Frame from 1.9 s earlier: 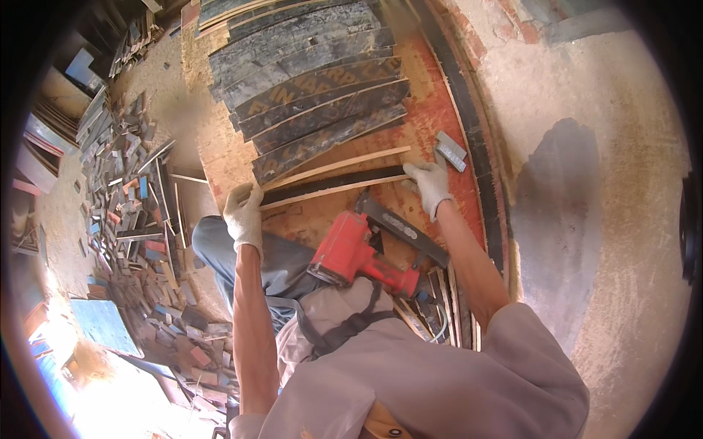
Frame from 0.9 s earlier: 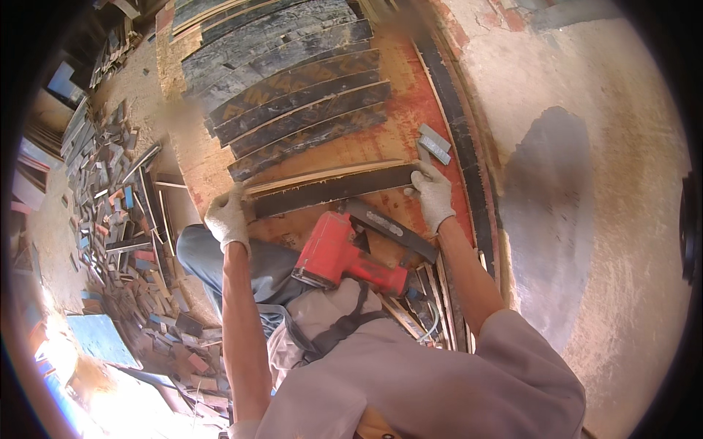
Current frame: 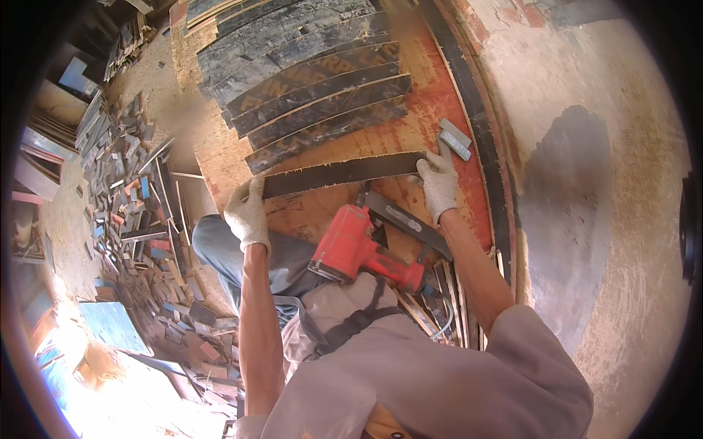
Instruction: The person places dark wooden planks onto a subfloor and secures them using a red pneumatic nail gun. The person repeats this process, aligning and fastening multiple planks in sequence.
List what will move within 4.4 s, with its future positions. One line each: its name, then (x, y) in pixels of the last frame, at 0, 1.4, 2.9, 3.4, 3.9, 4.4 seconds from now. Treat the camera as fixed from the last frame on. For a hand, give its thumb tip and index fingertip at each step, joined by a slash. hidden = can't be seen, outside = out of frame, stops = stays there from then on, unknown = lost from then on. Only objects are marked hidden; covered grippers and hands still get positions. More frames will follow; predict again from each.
red pneumatic nail gun: (356, 247) (356, 247) (356, 247) (357, 245) (463, 170) (464, 166)
bundle of dark wooden planks: (341, 172) (326, 186) (330, 183) stops
left hand: (258, 180)/(256, 186) (248, 208)/(244, 206) (319, 177)/(314, 178) stops
right hand: (421, 161)/(421, 152) (403, 159)/(406, 150) (406, 156)/(408, 152) (367, 268)/(380, 229) (451, 205)/(458, 218) (450, 199)/(445, 200)

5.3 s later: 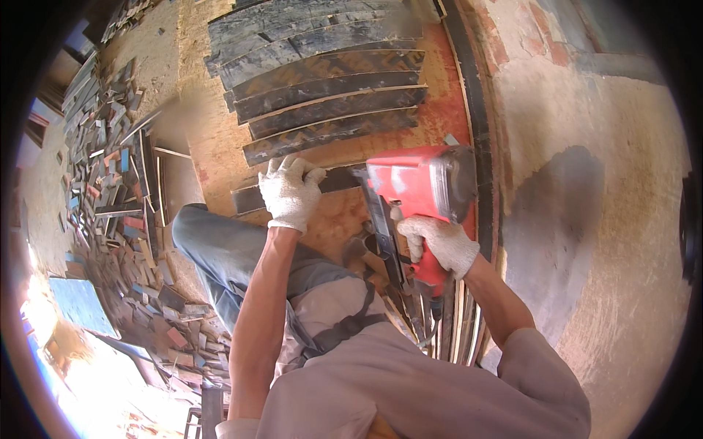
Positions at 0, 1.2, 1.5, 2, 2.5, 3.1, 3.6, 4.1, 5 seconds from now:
red pneumatic nail gun: (417, 192) (408, 209) (408, 208) (387, 212) (380, 215) (340, 259) (336, 247) stops
bundle of dark wooden planks: (327, 180) (352, 180) (351, 180) (353, 173) (353, 169) (183, 213) (139, 175) stops
bundle of dark wooden planks: (330, 132) (330, 132) (330, 132) (330, 132) (330, 132) (330, 132) (325, 144) (324, 163) (339, 169)
left hand: (318, 172)/(312, 174) (296, 189)/(302, 193) (296, 190)/(303, 191) (296, 187)/(303, 190) (297, 189)/(305, 191) (112, 244)/(106, 259) (250, 170)/(233, 150) (239, 179)/(229, 171) (237, 181)/(229, 189)
right hand: (403, 224)/(398, 229) (397, 245)/(397, 256) (396, 239)/(394, 249) (378, 248)/(384, 260) (368, 252)/(374, 252) (353, 280)/(361, 247) (395, 143)/(417, 115) (397, 156)/(407, 139) (438, 146)/(429, 147)

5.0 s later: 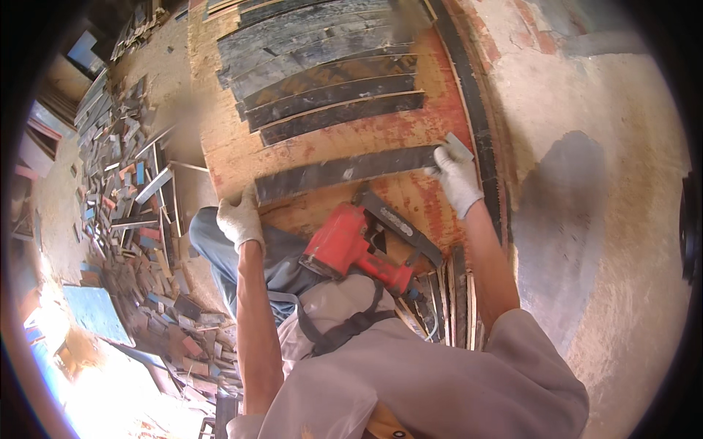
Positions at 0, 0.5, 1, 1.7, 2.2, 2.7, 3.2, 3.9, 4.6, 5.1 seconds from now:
red pneumatic nail gun: (347, 245) (347, 245) (347, 245) (347, 245) (347, 245) (347, 245) (344, 245) (465, 184) (450, 184) (434, 187)
bundle of dark wooden planks: (346, 171) (332, 180) (328, 178) (327, 185) (326, 187) (332, 183) stops
left hand: (250, 186)/(243, 195) (242, 188)/(244, 198) (252, 194)/(243, 193) (248, 202)/(239, 199) (247, 206)/(240, 205) (315, 187)/(305, 172) (317, 181)/(313, 180) (321, 180)/(314, 181) stops
right hand: (440, 145)/(432, 147) (414, 155)/(410, 147) (405, 155)/(403, 151) (403, 164)/(403, 159) (403, 163)/(405, 160) (402, 162)/(405, 162) (370, 251)/(390, 209) (447, 210)/(456, 225) (434, 215)/(428, 215) (415, 222)/(410, 225)

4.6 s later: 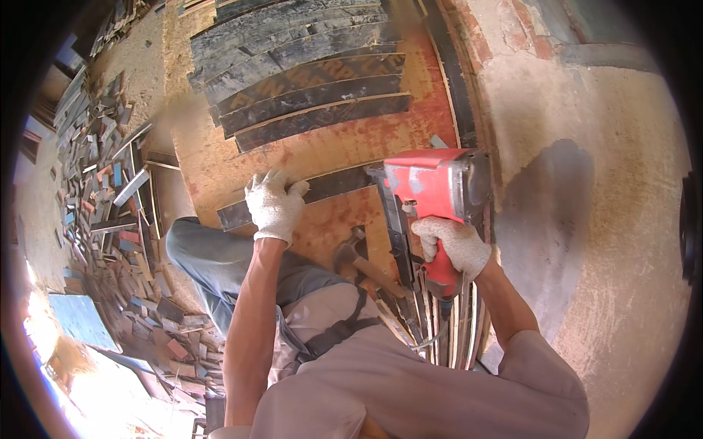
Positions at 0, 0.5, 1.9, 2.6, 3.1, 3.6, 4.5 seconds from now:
red pneumatic nail gun: (435, 193) (417, 197) (389, 216) (374, 224) (334, 257) (324, 252) (324, 252)
bundle of dark wooden planks: (313, 188) (315, 187) (340, 186) (340, 180) (170, 213) (114, 198) (114, 198)
bundle of dark lettered wooden planks: (321, 117) (321, 117) (321, 117) (321, 117) (321, 117) (309, 139) (314, 183)
left hand: (302, 185)/(294, 185) (305, 185)/(296, 187) (289, 197)/(297, 196) (289, 194)/(298, 196) (112, 250)/(111, 251) (248, 163)/(220, 146) (234, 200)/(226, 198)
right hand: (417, 226)/(411, 225) (398, 233)/(393, 236) (379, 254)/(382, 266) (361, 260)/(363, 253) (350, 276)/(355, 243) (375, 131)/(400, 102) (395, 166)/(403, 163)

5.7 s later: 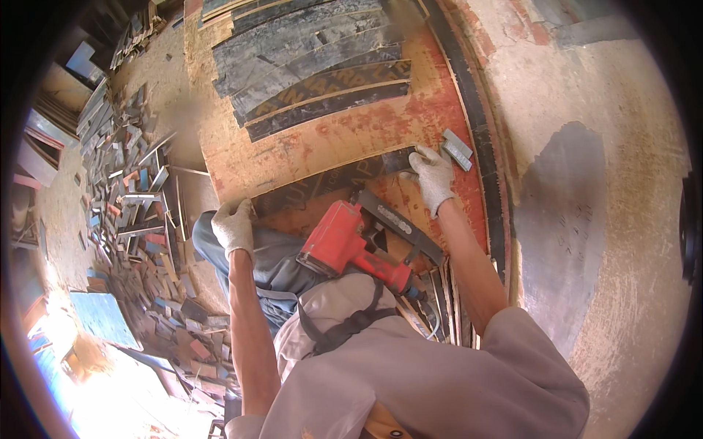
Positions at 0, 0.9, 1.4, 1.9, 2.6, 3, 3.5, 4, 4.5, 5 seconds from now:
red pneumatic nail gun: (343, 243) (343, 243) (343, 243) (343, 243) (343, 243) (343, 243) (343, 243) (343, 243) (354, 243) (464, 171)
left hand: (246, 201)/(244, 201) (259, 206)/(248, 203) (258, 209)/(246, 203) (257, 207)/(247, 203) (256, 207)/(248, 204) (255, 209)/(245, 206) (289, 193)/(275, 181) (318, 182)/(314, 184) stops
right hand: (411, 154)/(413, 144) (408, 162)/(410, 156) (408, 164)/(410, 158) (410, 162)/(410, 157) (407, 163)/(410, 159) (406, 165)/(408, 158) (406, 163)/(408, 159) (409, 169)/(415, 159) (367, 270)/(380, 224) (451, 202)/(457, 217)

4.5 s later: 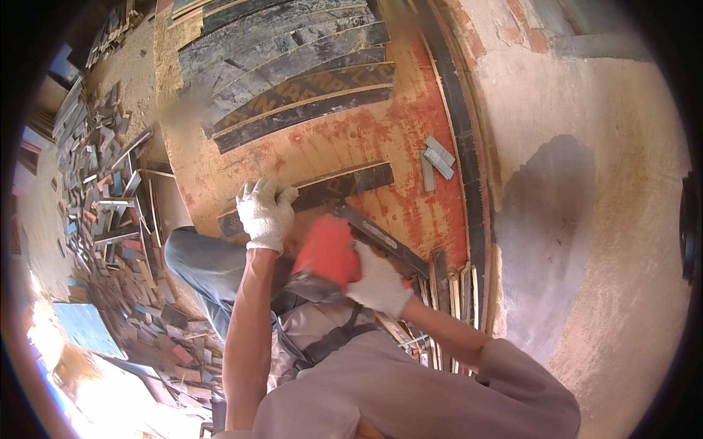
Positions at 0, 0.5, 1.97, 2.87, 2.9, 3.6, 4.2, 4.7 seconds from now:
red pneumatic nail gun: (330, 261) (448, 193) (390, 198) (389, 221) (388, 222) (365, 236) (359, 263) (322, 270)
bundle of dark lettered wooden planks: (309, 192) (310, 193) (308, 193) (333, 198) (332, 201) (334, 194) (307, 194) (129, 242)
left hand: (291, 192)/(284, 194) (290, 190)/(284, 193) (294, 188)/(286, 191) (275, 207)/(288, 214) (279, 208)/(292, 214) (281, 204)/(297, 208) (234, 208)/(245, 206) (129, 265)/(122, 260)
right hand: (344, 284)/(357, 236) (432, 219)/(438, 234) (385, 234)/(377, 228) (383, 254)/(386, 265) (381, 256)/(384, 269) (363, 269)/(372, 277) (361, 290)/(367, 246) (346, 144)/(347, 118)

